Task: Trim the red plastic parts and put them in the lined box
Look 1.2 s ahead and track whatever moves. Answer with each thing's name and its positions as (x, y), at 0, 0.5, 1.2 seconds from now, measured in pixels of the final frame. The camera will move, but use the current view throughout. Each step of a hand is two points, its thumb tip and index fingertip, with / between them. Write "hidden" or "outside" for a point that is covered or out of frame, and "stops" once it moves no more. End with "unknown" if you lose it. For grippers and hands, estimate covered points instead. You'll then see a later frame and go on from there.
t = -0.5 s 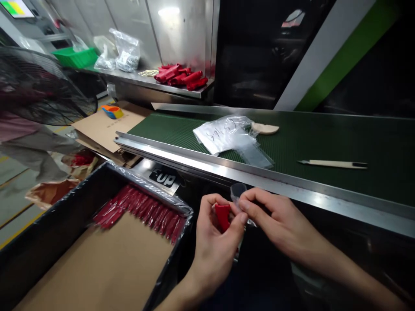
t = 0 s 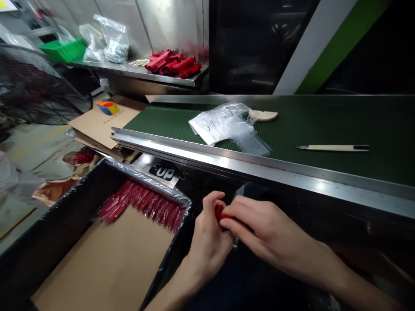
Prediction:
red plastic part: (222, 215) (252, 215) (240, 214)
small clear plastic sleeve: (238, 207) (230, 223) (223, 216)
left hand: (227, 222)/(221, 196) (214, 199)/(215, 204) (215, 218)/(218, 217)
right hand: (227, 221)/(225, 225) (286, 248)/(276, 240) (262, 243)/(256, 236)

